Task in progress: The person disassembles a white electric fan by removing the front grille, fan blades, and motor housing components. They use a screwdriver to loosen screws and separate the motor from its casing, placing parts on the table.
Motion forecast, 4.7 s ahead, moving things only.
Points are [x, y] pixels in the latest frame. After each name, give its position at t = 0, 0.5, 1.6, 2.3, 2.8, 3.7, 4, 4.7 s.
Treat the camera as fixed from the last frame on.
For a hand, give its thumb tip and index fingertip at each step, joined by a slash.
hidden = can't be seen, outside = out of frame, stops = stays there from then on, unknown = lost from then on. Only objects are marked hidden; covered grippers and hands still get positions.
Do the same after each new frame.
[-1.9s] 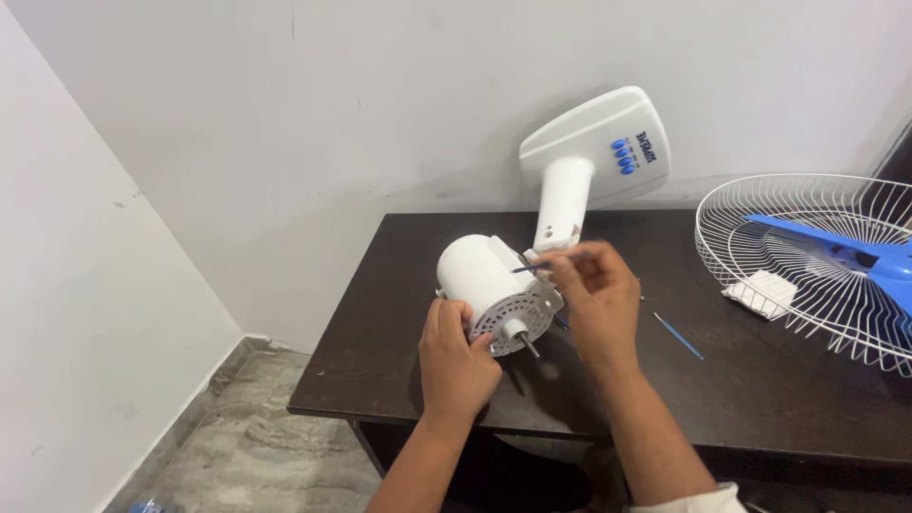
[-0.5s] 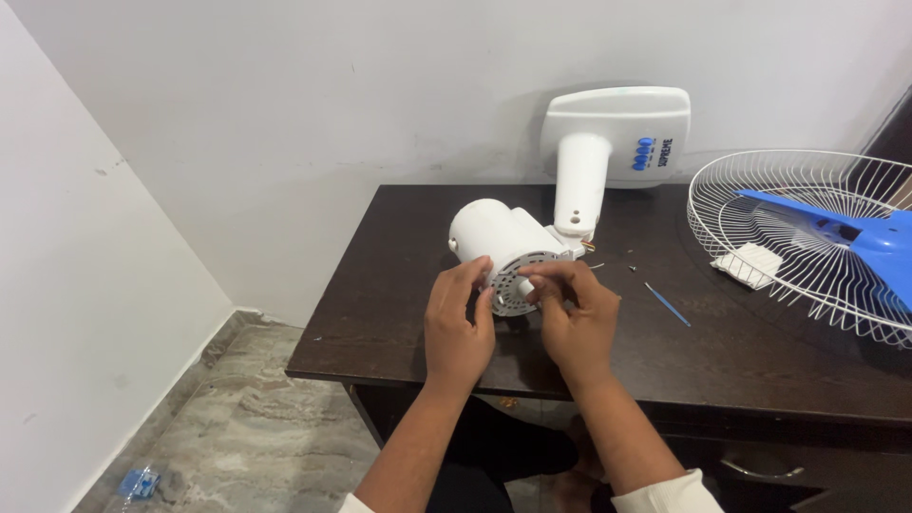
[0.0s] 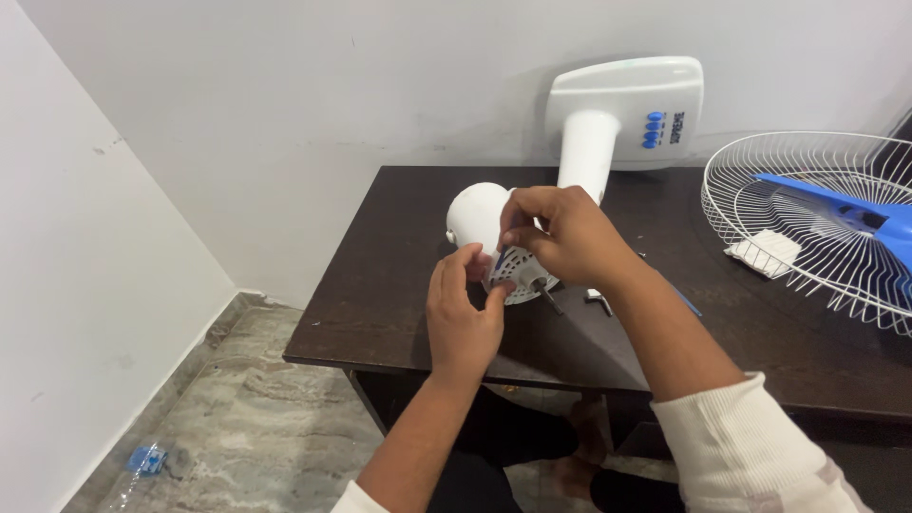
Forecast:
white fan body with motor and base: [583, 177] [564, 172] [549, 175] [551, 186] [542, 190] [558, 204] [567, 206] [567, 221]
round white perforated motor cover: [526, 274] [534, 271] [549, 279] [555, 302] [578, 310] [575, 319] [565, 333] [522, 321]
thin blue screwdriver: [499, 262] [510, 257] [531, 270] [542, 285] [577, 287] [634, 338] hidden hidden
left hand: [507, 284]/[481, 249] [526, 282]/[497, 269] [541, 287]/[518, 280] [551, 200]/[536, 175] [563, 233]/[539, 214] [581, 244]/[549, 223] [582, 251]/[564, 231] [526, 202]/[519, 203]
right hand: [509, 238]/[511, 234] [511, 239]/[518, 239] [529, 250]/[532, 249] [535, 268]/[540, 262] [581, 246]/[585, 252] [646, 302]/[629, 309] [629, 313]/[637, 339] [608, 315]/[595, 321]

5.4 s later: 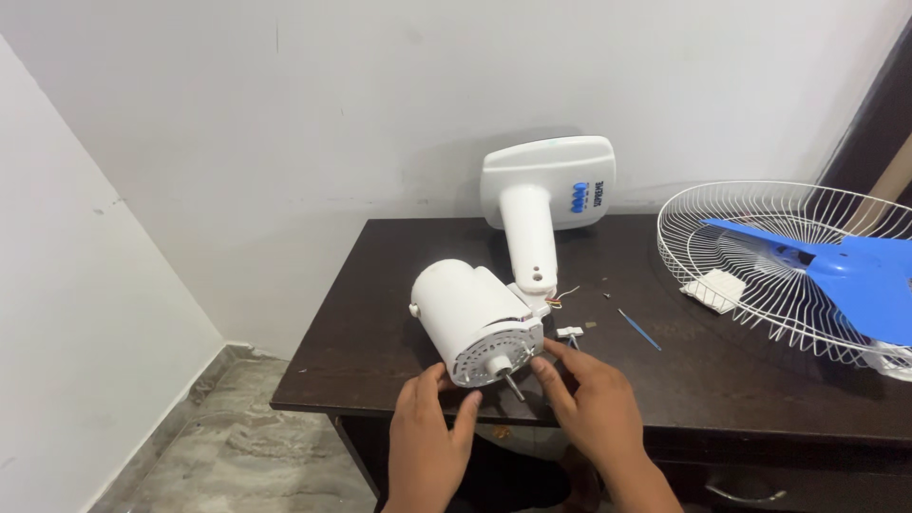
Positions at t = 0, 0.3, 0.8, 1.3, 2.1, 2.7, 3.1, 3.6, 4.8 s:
white fan body with motor and base: [534, 264] [544, 268] [554, 276] [554, 270] [576, 273] [566, 261] [538, 246] [504, 245] [524, 239]
round white perforated motor cover: [497, 359] [499, 356] [489, 344] [491, 337] [525, 349] [520, 343] [503, 352] [485, 361] [502, 340]
left hand: [472, 397]/[445, 368] [456, 367]/[448, 361] [443, 341]/[440, 332] [443, 346]/[440, 343] [470, 314]/[453, 272] [532, 273]/[521, 258] [491, 281]/[488, 259] [455, 293]/[451, 263] [469, 287]/[475, 256]
right hand: [534, 361]/[544, 343] [537, 356]/[541, 362] [530, 369]/[536, 375] [554, 375]/[534, 364] [526, 381]/[536, 390] [524, 378]/[532, 383] [517, 394]/[533, 389] [522, 384]/[534, 360] [530, 327]/[546, 323]

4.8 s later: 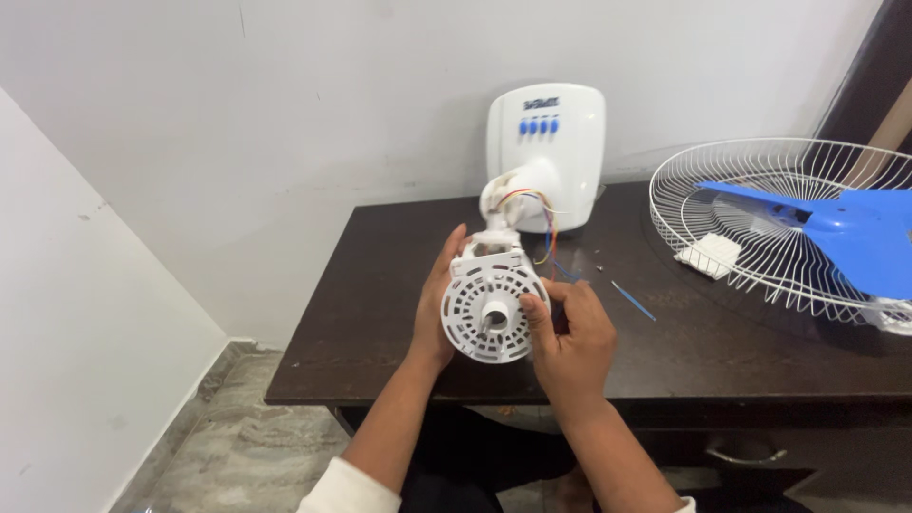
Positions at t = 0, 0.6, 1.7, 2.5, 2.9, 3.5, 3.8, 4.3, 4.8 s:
white fan body with motor and base: [510, 208] [445, 217] [439, 249] [458, 245] [456, 249] [451, 259] [450, 256] [448, 255] [448, 263]
round white perforated motor cover: [494, 312] [473, 324] [505, 328] [529, 327] [533, 322] [543, 322] [542, 329] [538, 321] [541, 330]
thin blue screwdriver: hidden [546, 298] [582, 331] [611, 325] [628, 319] [569, 345] [596, 334] [573, 338] [569, 342]
left hand: [458, 262]/[463, 230] [415, 258]/[436, 250] [454, 262]/[443, 257] [454, 264]/[427, 233] [547, 345]/[530, 285] [557, 348]/[556, 289] [560, 354]/[550, 289] [556, 342]/[549, 288] [558, 347]/[553, 294]
right hand: [520, 296]/[536, 291] [502, 300]/[521, 294] [539, 332]/[559, 326] [573, 322]/[583, 311] [641, 320]/[679, 285] [576, 349]/[576, 341] [621, 345]/[613, 333] [585, 357]/[591, 349] [573, 357]/[570, 358]

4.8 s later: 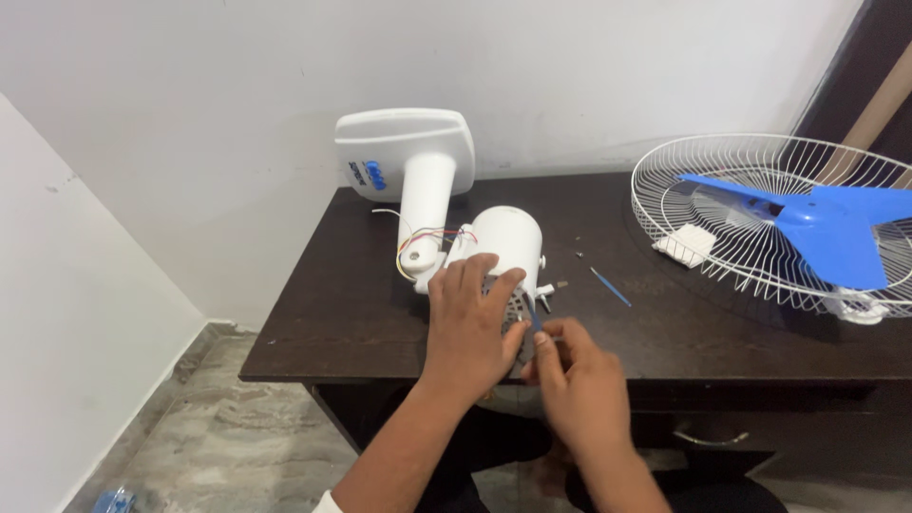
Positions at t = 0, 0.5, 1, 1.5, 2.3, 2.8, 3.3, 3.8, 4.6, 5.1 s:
round white perforated motor cover: [509, 309] [488, 309] [480, 307] [485, 305] [477, 309] [483, 315] [485, 313] [486, 317] [484, 330] [487, 332]
thin blue screwdriver: [536, 322] [538, 312] [534, 305] [527, 317] [564, 283] [558, 292] [550, 291] [545, 295] [543, 314] [541, 319]
left hand: [525, 326]/[520, 273] [530, 332]/[520, 283] [532, 329]/[508, 273] [531, 325]/[511, 280] [452, 321]/[429, 293] [455, 323]/[449, 307] [455, 326]/[453, 307] [456, 327]/[455, 309] [453, 337]/[456, 319] [458, 341]/[457, 328]
right hand: [539, 336]/[537, 338] [546, 320]/[550, 313] [552, 312]/[544, 302] [546, 322]/[541, 314] [556, 319]/[543, 296] [477, 371]/[535, 305] [477, 364]/[531, 303] [479, 363]/[531, 307] [482, 363]/[523, 332] [482, 362]/[525, 345]

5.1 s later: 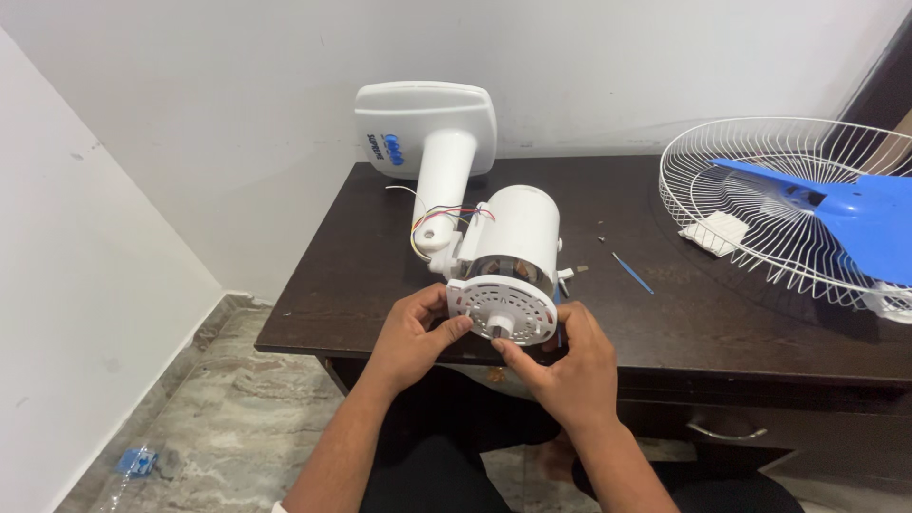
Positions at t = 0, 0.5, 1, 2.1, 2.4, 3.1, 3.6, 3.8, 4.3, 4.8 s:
round white perforated motor cover: [502, 313] [500, 317] [499, 316] [494, 321] [494, 326] [498, 335] [498, 336] [502, 334] [619, 246] [769, 215]
left hand: [472, 322]/[472, 309] [471, 327]/[473, 307] [471, 327]/[476, 311] [464, 334]/[473, 319] [463, 337]/[473, 318] [465, 344]/[475, 329] [465, 345]/[476, 331] [467, 342]/[479, 329] [442, 305]/[473, 317] [473, 331]/[483, 324]
right hand: [496, 343]/[540, 328] [497, 345]/[540, 330] [497, 345]/[539, 333] [518, 342]/[530, 338] [517, 347]/[524, 341] [519, 366]/[523, 347] [524, 367]/[525, 354] [527, 365]/[529, 352] [630, 282]/[611, 283] [779, 230]/[753, 222]

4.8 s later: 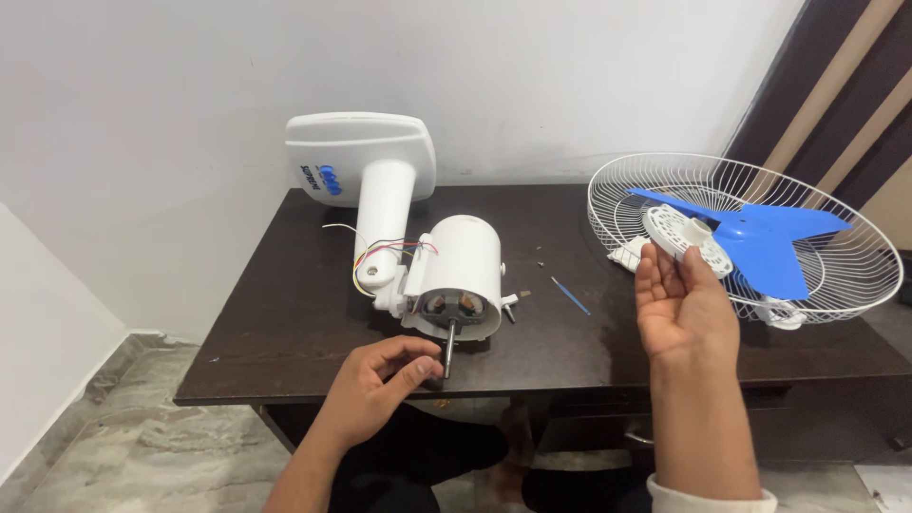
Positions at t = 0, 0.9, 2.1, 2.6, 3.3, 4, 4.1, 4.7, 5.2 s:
white fan body with motor and base: [378, 255] [378, 255] [378, 255] [375, 251] [375, 202] [359, 197] [364, 196] [386, 208] [379, 205]
round white perforated motor cover: [687, 241] [649, 249] [670, 258] stops
left hand: [429, 364]/[438, 355] [438, 374]/[443, 363] [448, 372]/[440, 360] [479, 351]/[387, 274] [395, 280]/[389, 235] [300, 253]/[304, 231] [313, 252]/[314, 236] [309, 244]/[326, 229] [314, 260]/[314, 225]
right hand: [696, 254]/[674, 247] [680, 263]/[649, 261] [593, 288]/[593, 284] [583, 294]/[592, 284] [576, 291]/[586, 283] [442, 294]/[483, 212] [386, 309]/[437, 200] [378, 356]/[417, 229] [378, 353]/[414, 235]

